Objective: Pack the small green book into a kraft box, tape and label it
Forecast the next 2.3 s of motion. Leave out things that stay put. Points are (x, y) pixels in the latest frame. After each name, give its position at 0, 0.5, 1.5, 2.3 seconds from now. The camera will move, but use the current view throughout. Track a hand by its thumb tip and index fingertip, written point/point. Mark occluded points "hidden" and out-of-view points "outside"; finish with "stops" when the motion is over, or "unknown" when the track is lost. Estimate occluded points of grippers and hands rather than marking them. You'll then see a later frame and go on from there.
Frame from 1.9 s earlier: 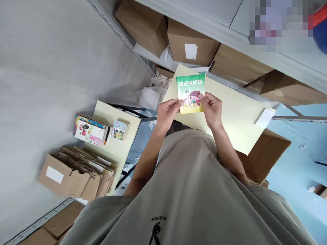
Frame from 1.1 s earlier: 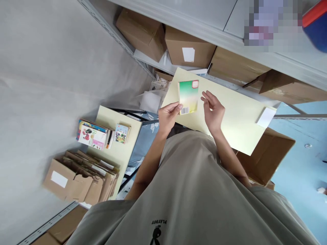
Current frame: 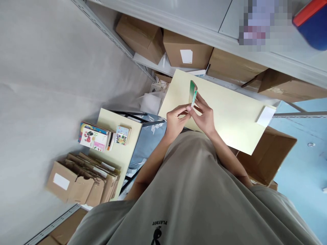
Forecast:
small green book: (193, 94) (190, 102) (190, 104) (183, 93)
left hand: (195, 112)/(195, 107) (181, 104)/(180, 102) (180, 103)/(181, 105) (180, 100)/(177, 98)
right hand: (188, 107)/(187, 99) (195, 105)/(195, 107) (194, 106)/(197, 109) (184, 95)/(189, 100)

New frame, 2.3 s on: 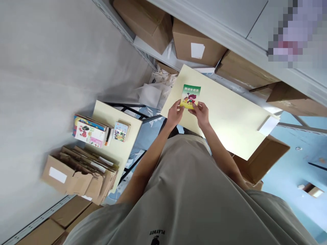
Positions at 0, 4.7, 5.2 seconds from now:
small green book: (191, 97) (189, 89) (189, 89)
white foam wrapping sheet: hidden (83, 75) outside
left hand: (186, 105)/(183, 100) (99, 86)/(109, 82) outside/(15, 30)
right hand: (192, 101)/(196, 104) (84, 54)/(98, 56) outside

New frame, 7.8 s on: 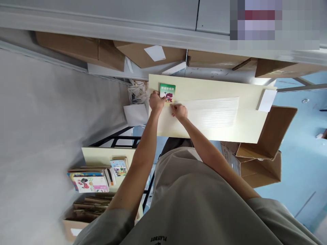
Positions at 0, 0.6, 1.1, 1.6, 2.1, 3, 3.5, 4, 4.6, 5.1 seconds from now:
small green book: (167, 94) (207, 111) (218, 114) (214, 112) (213, 111) (213, 109) (213, 108) (208, 111) (200, 112) (201, 110)
white foam wrapping sheet: (197, 114) (197, 114) (197, 114) (195, 115) (196, 114) (188, 116) (187, 115) (185, 116) (182, 117) (184, 114)
left hand: (166, 97)/(162, 94) (204, 109)/(200, 113) (209, 114)/(209, 114) (206, 113)/(206, 113) (205, 113)/(205, 113) (207, 118)/(208, 120) (220, 116)/(212, 117) (210, 118)/(209, 121) (202, 124)/(205, 129) (191, 120)/(192, 113)
right hand: (171, 104)/(172, 113) (214, 106)/(204, 110) (223, 113)/(222, 116) (229, 110)/(229, 110) (228, 109)/(229, 106) (210, 111)/(208, 108) (211, 110)/(209, 109) (203, 95)/(206, 96) (201, 99)/(199, 96) (196, 119)/(190, 110)

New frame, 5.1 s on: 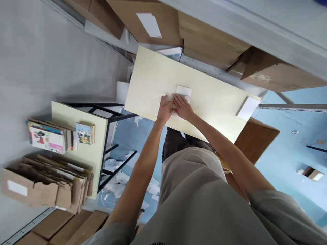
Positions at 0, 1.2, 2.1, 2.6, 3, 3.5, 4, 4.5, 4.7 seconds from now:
white foam wrapping sheet: (161, 97) (169, 102) (158, 98) (156, 97) (157, 97) (161, 98) (173, 103) (188, 111) (188, 111)
yellow and black utility knife: hidden outside (175, 101) (175, 96) (173, 101) (169, 119) (185, 118) outside outside
left hand: (170, 109)/(174, 102) (253, 84)/(257, 86) (171, 102)/(173, 94) (170, 101)/(175, 91) (170, 100)/(175, 91) (172, 101)/(175, 90) (170, 103)/(174, 92) (263, 78)/(284, 70) outside
right hand: (174, 108)/(172, 98) outside (174, 107)/(180, 97) (174, 101)/(181, 93) (172, 106)/(179, 98) (170, 127)/(173, 117) (185, 125)/(188, 113) (306, 75)/outside outside

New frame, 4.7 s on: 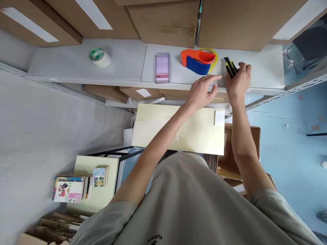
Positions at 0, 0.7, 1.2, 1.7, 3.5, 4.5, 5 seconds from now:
small green book: (172, 129) (172, 130) (173, 128) (171, 126) (147, 117) stops
white foam wrapping sheet: (173, 129) (171, 129) (170, 127) (168, 125) (145, 117) (138, 118) (138, 118)
left hand: (216, 84)/(225, 77) (168, 136)/(169, 132) (167, 129)/(166, 127) (164, 126)/(164, 127) (141, 125)/(143, 121) (82, 204)/(87, 203) outside
right hand: (230, 72)/(235, 65) (176, 131)/(177, 131) (171, 128)/(175, 129) unknown

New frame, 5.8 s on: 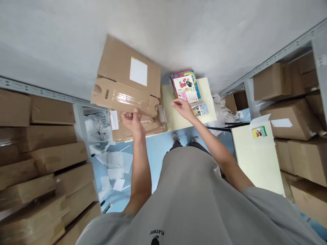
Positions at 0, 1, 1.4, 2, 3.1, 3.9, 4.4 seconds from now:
kraft box with white label: (129, 78) (272, 158) (274, 163) (276, 167) (275, 167) (275, 171) (270, 170)
left hand: (135, 106)/(130, 114) (267, 145)/(264, 141) (275, 149)/(270, 147) (279, 155)/(270, 150) (275, 160)/(279, 156) (282, 161)/(273, 155) (275, 160)/(271, 155)
right hand: (169, 102)/(171, 104) (282, 176)/(280, 173) (281, 180)/(276, 173) (293, 184)/(281, 177) (284, 181)/(281, 179) (292, 187)/(278, 183) (285, 184)/(275, 182)

